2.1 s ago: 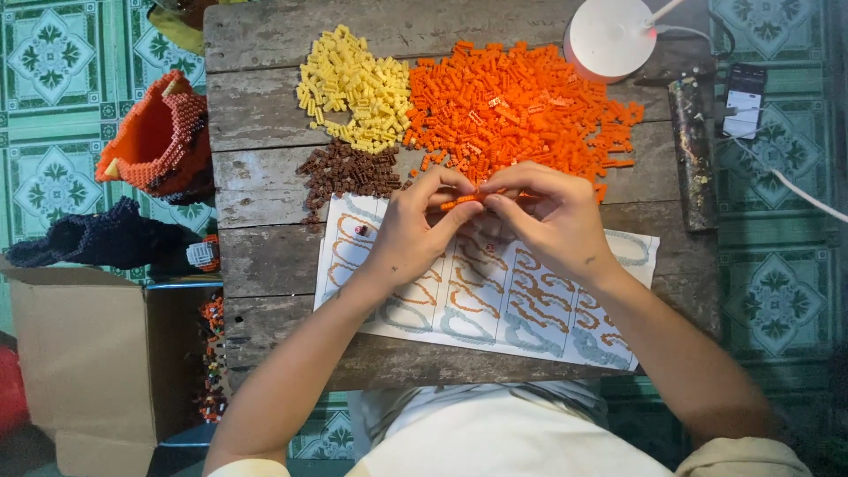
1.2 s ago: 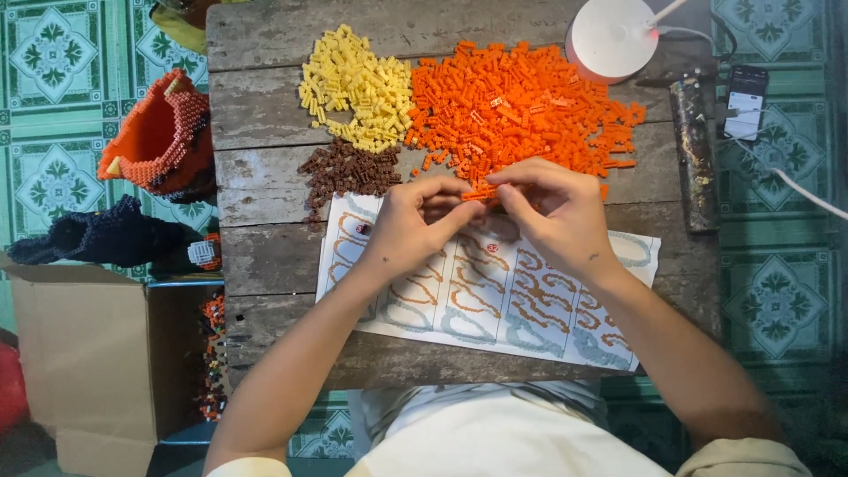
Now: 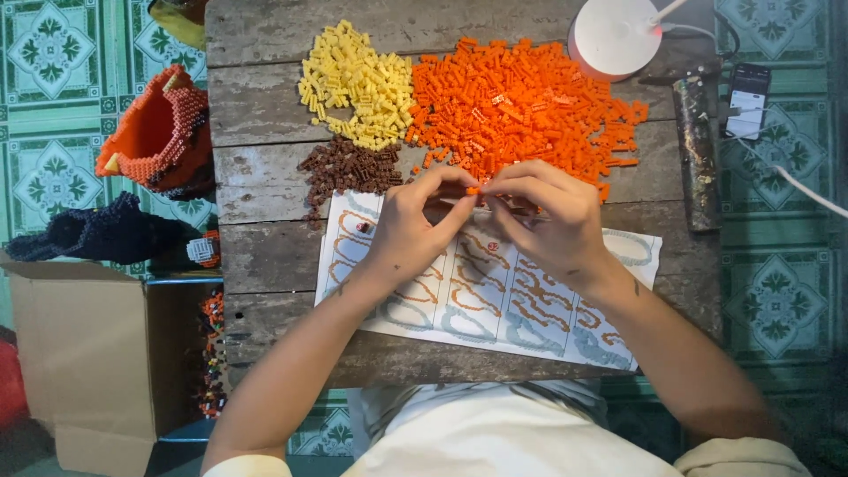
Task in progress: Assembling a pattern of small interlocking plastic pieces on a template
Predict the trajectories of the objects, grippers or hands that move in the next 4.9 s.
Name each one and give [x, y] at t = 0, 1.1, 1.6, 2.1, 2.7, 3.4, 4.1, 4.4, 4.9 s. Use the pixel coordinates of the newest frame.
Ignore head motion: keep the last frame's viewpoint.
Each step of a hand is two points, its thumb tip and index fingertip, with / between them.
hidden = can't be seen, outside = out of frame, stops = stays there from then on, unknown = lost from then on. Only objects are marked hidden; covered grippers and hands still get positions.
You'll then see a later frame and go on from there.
orange brick strip assembly: [473, 191] [482, 190] [485, 194] [483, 189] hidden hidden hidden hidden [460, 288]
left hand: [478, 199]/[481, 184] [480, 195]/[484, 179] [480, 202]/[483, 190] [478, 200]/[481, 188] [476, 195]/[477, 181] [444, 273]/[427, 276] [439, 287]/[440, 280] [442, 289]/[444, 288] [443, 292]/[446, 287]
right hand: [490, 199]/[483, 194] [492, 197]/[505, 198] [487, 211]/[505, 208] [497, 188]/[490, 178] [504, 184]/[503, 180] [503, 244]/[520, 230] [507, 261]/[495, 255] [501, 300]/[492, 292] [472, 288]/[465, 291]

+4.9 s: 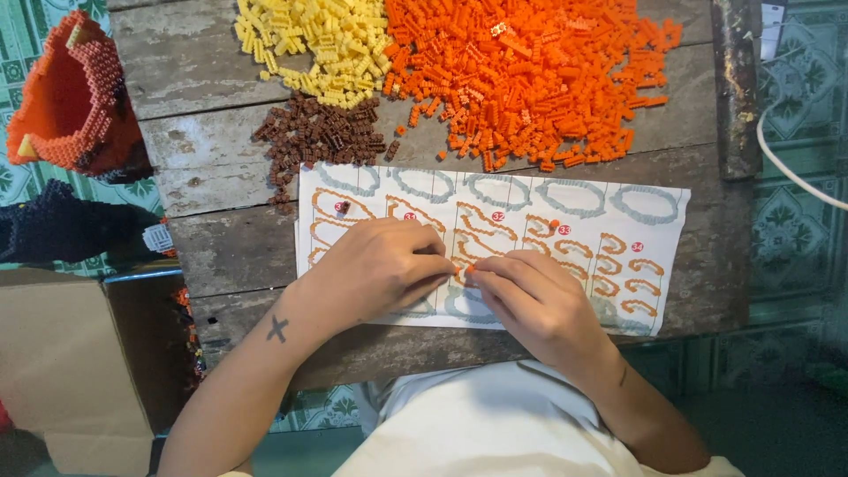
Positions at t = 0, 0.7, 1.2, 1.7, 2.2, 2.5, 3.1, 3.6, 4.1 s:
orange brick strip assembly: [462, 272] [458, 271] [458, 270] [460, 270] [455, 268] [456, 263] [461, 272] [438, 220] [430, 210]
left hand: [443, 276]/[446, 271] [443, 275]/[444, 270] [444, 275]/[445, 269] [444, 271]/[445, 266] [438, 269]/[439, 263] [439, 268]/[440, 262] [440, 271]/[445, 266] [417, 227]/[427, 236] [432, 217]/[439, 199]
right hand: [478, 273]/[471, 278] [470, 272]/[466, 280] [469, 273]/[465, 278] [503, 268]/[489, 262] [542, 243]/[539, 234] [535, 250]/[533, 245] [531, 247]/[537, 237] [523, 170]/[510, 168] [499, 187]/[498, 185]

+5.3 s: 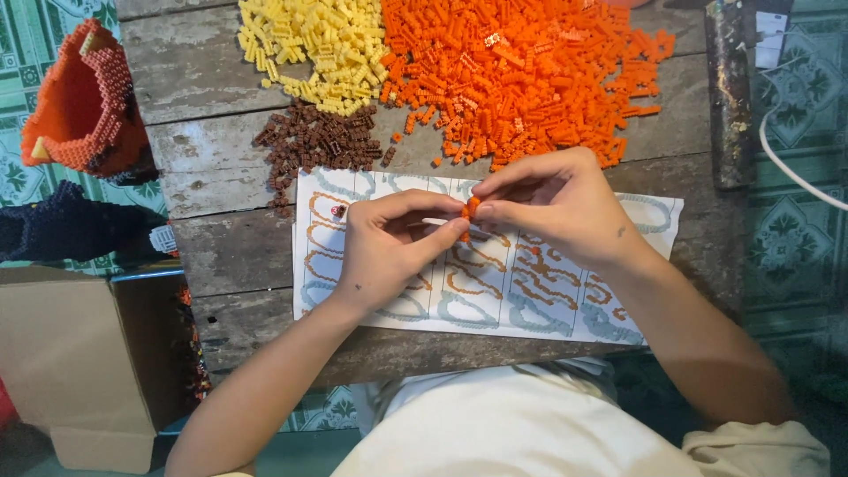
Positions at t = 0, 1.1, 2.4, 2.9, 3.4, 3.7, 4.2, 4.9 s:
orange brick strip assembly: [466, 217] [465, 221] [467, 220] [466, 220] [468, 220] [465, 220] [465, 219] [450, 213]
right hand: [478, 214]/[474, 194] [477, 218]/[473, 196] [481, 219]/[475, 201] [478, 219]/[471, 200] [476, 220]/[471, 201] [479, 220]/[474, 200] [473, 221]/[468, 201] [499, 137]/[487, 119]

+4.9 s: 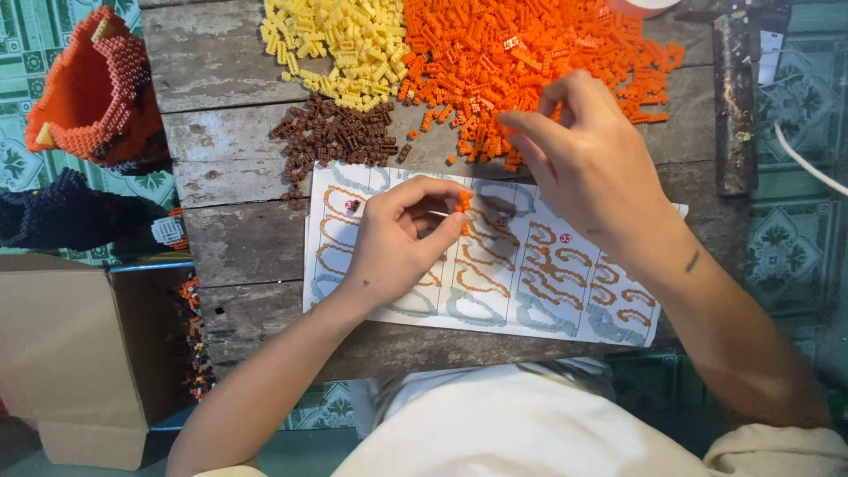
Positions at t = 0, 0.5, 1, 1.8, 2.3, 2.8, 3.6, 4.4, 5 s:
orange brick strip assembly: [464, 208] [461, 205] [471, 211] [475, 215] [478, 212] [477, 211] [456, 202] [453, 244] [473, 256]
small orange brick: hidden hidden [502, 193] [492, 201] [487, 198] [485, 198] hidden hidden hidden
left hand: [464, 216]/[467, 195] [461, 213]/[468, 181] [469, 216]/[473, 198] [473, 221]/[477, 200] [476, 224]/[476, 200] [477, 225]/[477, 201] [450, 213]/[470, 175] [441, 242]/[438, 225] [460, 258]/[457, 250]
right hand: [515, 135]/[504, 116] [519, 145]/[516, 138] [501, 210]/[501, 192] [499, 210]/[492, 191] [493, 209]/[489, 187] [490, 212]/[488, 187] [511, 218]/[503, 201] [547, 267]/[547, 254] [545, 260]/[542, 253]

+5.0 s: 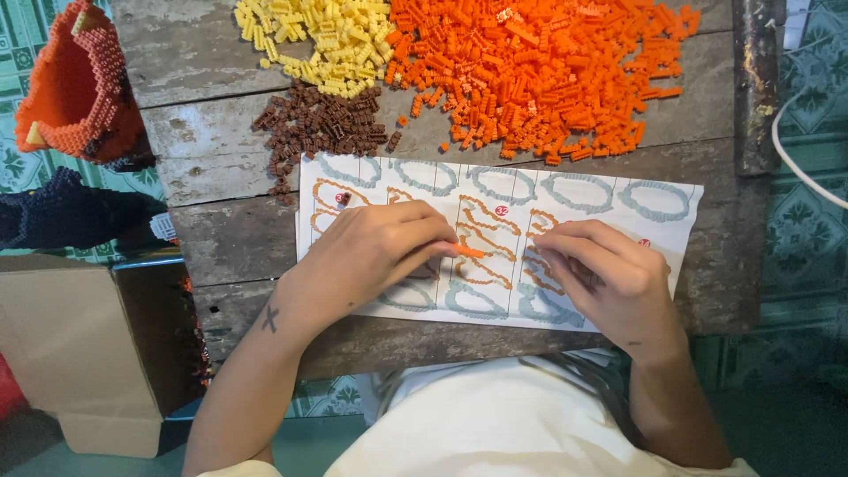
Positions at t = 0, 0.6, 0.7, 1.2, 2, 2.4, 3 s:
orange brick strip assembly: [466, 250] [476, 265] [472, 253] [463, 245] [473, 250] stops
right hand: [543, 253]/[540, 245] [544, 249]/[531, 243] [541, 251]/[529, 245] [527, 257]/[519, 256] [491, 261]/[486, 257] stops

